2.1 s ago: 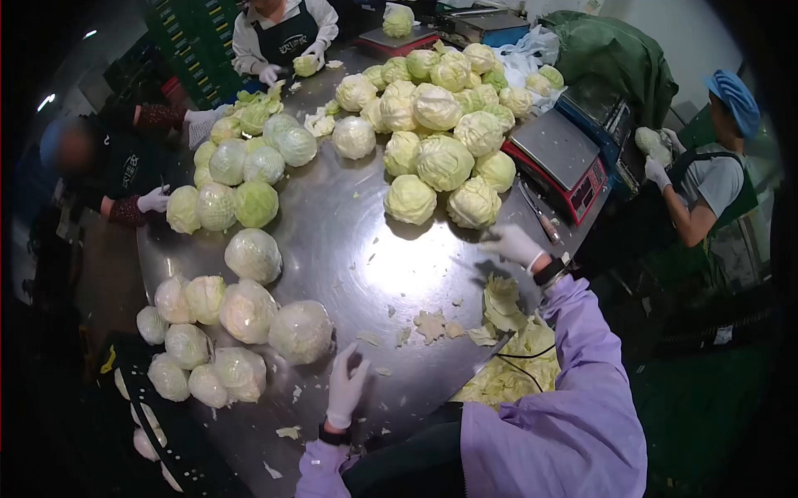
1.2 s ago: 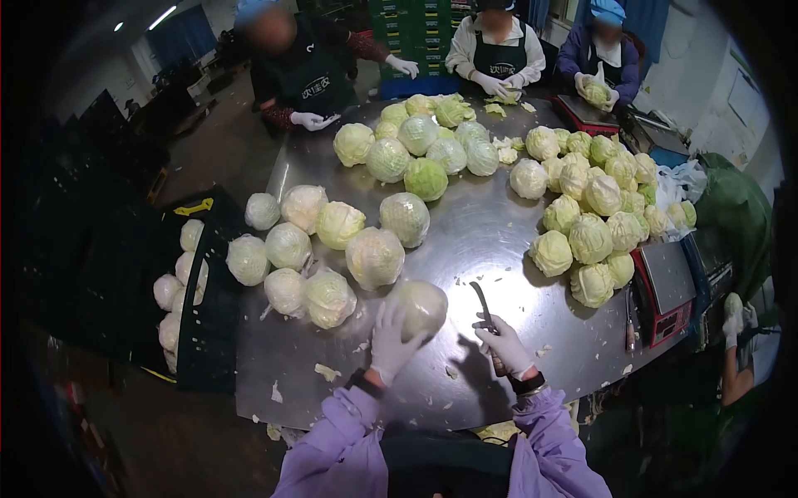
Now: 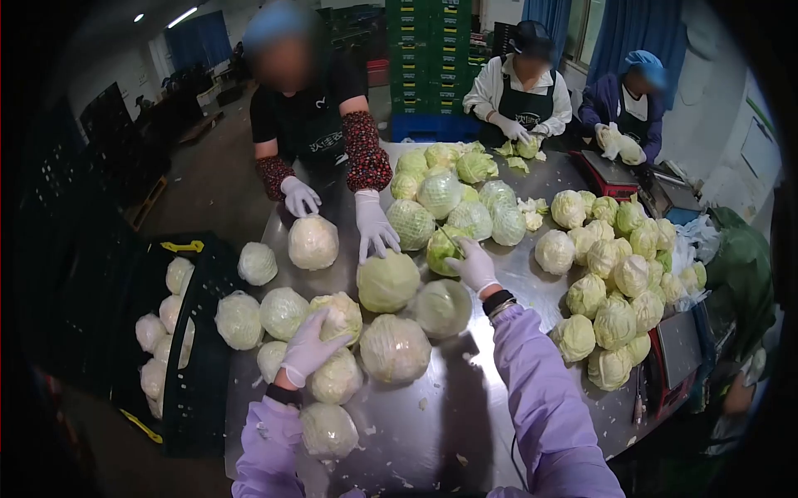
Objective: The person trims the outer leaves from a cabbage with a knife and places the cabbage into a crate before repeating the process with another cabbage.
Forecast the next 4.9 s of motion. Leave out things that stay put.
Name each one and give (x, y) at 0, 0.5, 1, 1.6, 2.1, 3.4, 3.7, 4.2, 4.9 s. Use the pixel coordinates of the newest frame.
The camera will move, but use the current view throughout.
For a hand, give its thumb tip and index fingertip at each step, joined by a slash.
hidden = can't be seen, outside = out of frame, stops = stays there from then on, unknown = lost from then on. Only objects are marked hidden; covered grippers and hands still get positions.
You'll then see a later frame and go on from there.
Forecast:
curved knife: (455, 245) (480, 243) (529, 261) (537, 302) (543, 344) hidden hidden hidden (532, 330)
green leafy cabbage: (446, 251) (458, 258) (506, 265) (506, 265) (506, 265) (506, 265) (506, 265) (510, 263) (508, 328)
pale yellow-green cabbage: (337, 319) (350, 298) (390, 300) (472, 351) (472, 351) (472, 351) (472, 351) (472, 351) (434, 462)
large wrapped pinkish cabbage: (394, 349) (394, 349) (394, 349) (465, 392) (410, 335) (362, 310) stops
wrapped grey-green cabbage: (441, 309) (441, 309) (441, 309) (542, 307) (540, 351) (397, 383) (394, 372) (398, 387) (398, 387)
large pale green cabbage: (388, 281) (388, 281) (388, 281) (388, 281) (388, 281) (455, 269) (460, 279) (451, 347) (453, 341)
left hand: (348, 342)/(328, 310) (358, 304)/(332, 274) (398, 299)/(394, 256) (471, 439)/(508, 415) (398, 343)/(375, 308) (423, 406)/(415, 382) (415, 380)/(399, 352) (466, 385)/(454, 347) (437, 487)/(445, 457)
right hand: (449, 261)/(456, 238) (471, 261)/(483, 235) (517, 260)/(516, 261) (539, 290)/(545, 275) (548, 363)/(550, 337) (462, 257)/(473, 231) (470, 278)/(471, 250) (518, 253)/(538, 232) (513, 341)/(538, 320)

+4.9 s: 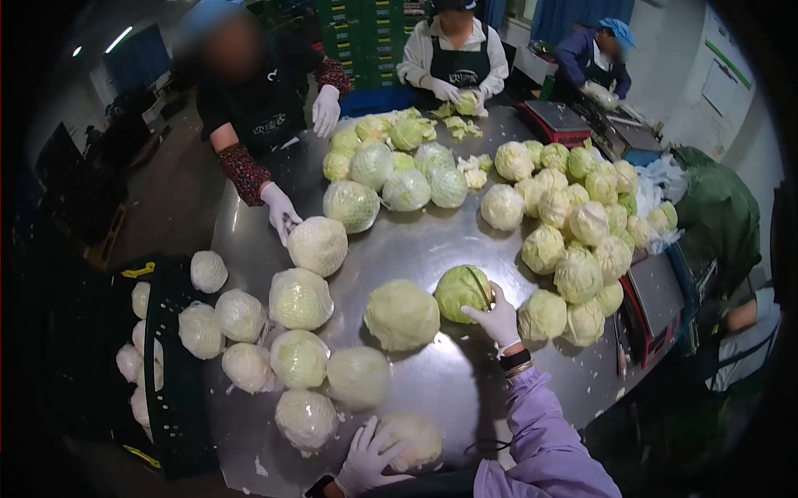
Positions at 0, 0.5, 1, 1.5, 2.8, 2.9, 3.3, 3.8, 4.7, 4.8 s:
curved knife: (484, 294) (517, 445) (513, 467) (491, 476) (492, 446) (484, 451) (508, 443) (530, 409) (495, 452) (527, 452)
green leafy cabbage: (463, 294) (480, 429) (468, 440) (446, 461) (459, 445) (460, 444) (468, 446) (459, 446) (471, 451) (476, 455)
pale yellow-green cabbage: (409, 442) (406, 407) (411, 392) stops
left hand: (408, 470)/(408, 439) (457, 461)/(450, 426) (468, 468)/(459, 436) (462, 493)/(456, 451) (475, 463)/(461, 432) (475, 463)/(461, 430) (485, 465)/(472, 430) (468, 474)/(460, 436) (484, 481)/(480, 446) (482, 484)/(484, 449)
right hand: (463, 308)/(490, 282) (496, 462)/(515, 422) (495, 475)/(506, 447) (477, 494)/(482, 477) (493, 465)/(502, 446) (489, 467)/(498, 448) (499, 460)/(508, 439) (524, 424)/(528, 415) (497, 472)/(509, 458) (519, 460)/(523, 450)

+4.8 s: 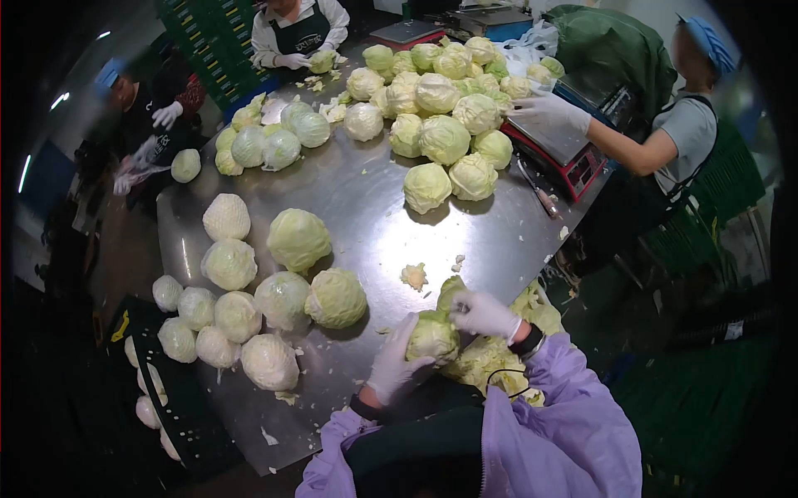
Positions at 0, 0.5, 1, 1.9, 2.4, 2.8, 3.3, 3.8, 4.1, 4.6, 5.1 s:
curved knife: (456, 309) (445, 283) (426, 308) (449, 289) (406, 298) (437, 285) (429, 284) (407, 335) (412, 319) (421, 287) (437, 301)
green leafy cabbage: (430, 340) (409, 335) (398, 319) (398, 335) (403, 330) (402, 335) (398, 344) (400, 343) (372, 347) (384, 346) (403, 317)
left hand: (433, 360)/(414, 322) (416, 348)/(391, 318) (409, 330)/(368, 300) (402, 353)/(369, 323) (415, 348)/(378, 315) (404, 365)/(375, 319) (393, 377)/(376, 329) (408, 368)/(387, 328) (377, 366)/(357, 326) (371, 336)/(393, 323) (386, 332)/(370, 310)
right hand: (450, 319)/(453, 309) (441, 309)/(439, 305) (427, 324)/(428, 303) (449, 306)/(449, 313) (415, 313)/(420, 300) (429, 294)/(435, 293) (434, 305)/(439, 295) (412, 359)/(412, 321) (458, 314)/(454, 297) (410, 301)/(412, 307) (429, 332)/(426, 304)

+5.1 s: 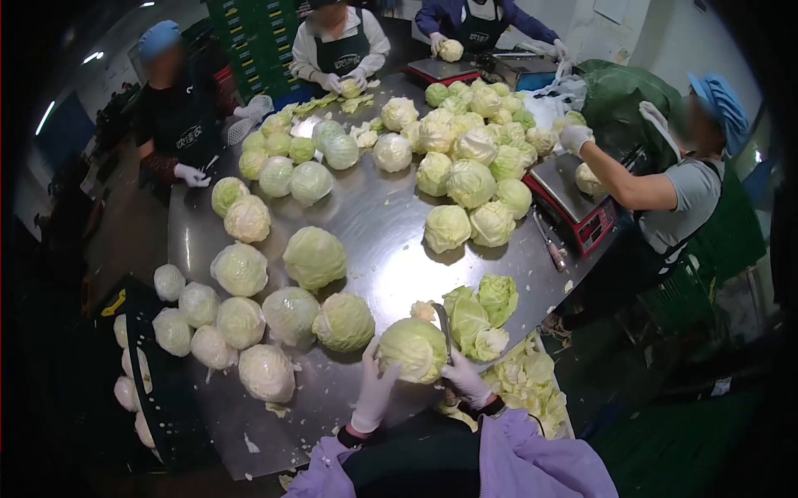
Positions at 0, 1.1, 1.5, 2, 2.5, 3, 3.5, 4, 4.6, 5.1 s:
curved knife: (446, 339) (416, 344) (427, 319) (415, 342) (447, 315) (410, 358) (426, 336) (432, 342) (413, 315) (454, 358)
green leafy cabbage: (413, 350) (408, 348) (413, 347) (406, 351) (400, 359) (410, 356) (410, 357) (401, 364) (385, 376) (380, 378)
left hand: (396, 363)/(382, 339) (423, 369)/(387, 332) (426, 361)/(392, 329) (418, 370)/(387, 335) (402, 380)/(376, 340) (420, 370)/(396, 342) (418, 368)/(394, 342) (400, 380)/(391, 343) (400, 401)/(367, 359) (354, 376)/(367, 359)
right hand: (435, 367)/(434, 340) (426, 356)/(430, 336) (430, 332)/(432, 327) (420, 354)/(426, 330) (450, 326)/(438, 333) (426, 369)/(433, 336) (426, 357)/(428, 339) (419, 351)/(425, 333) (411, 350)/(427, 311) (453, 387)/(446, 364)

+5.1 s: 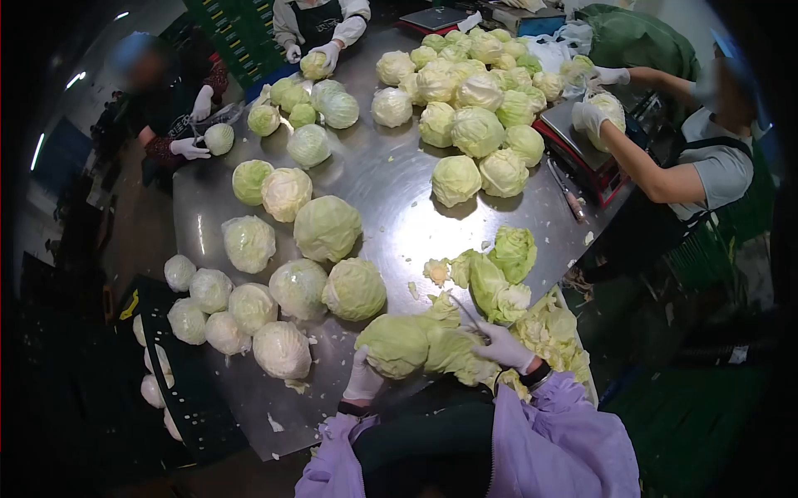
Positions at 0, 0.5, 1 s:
curved knife: (471, 320) (477, 313) (544, 163)
green leafy cabbage: (394, 346) (450, 307) (539, 121)
left hand: (367, 347)/(381, 327) (420, 332)/(410, 296) (360, 352)/(362, 337)
right hand: (471, 352)/(464, 326) (482, 304)/(466, 296) (558, 122)/(546, 133)

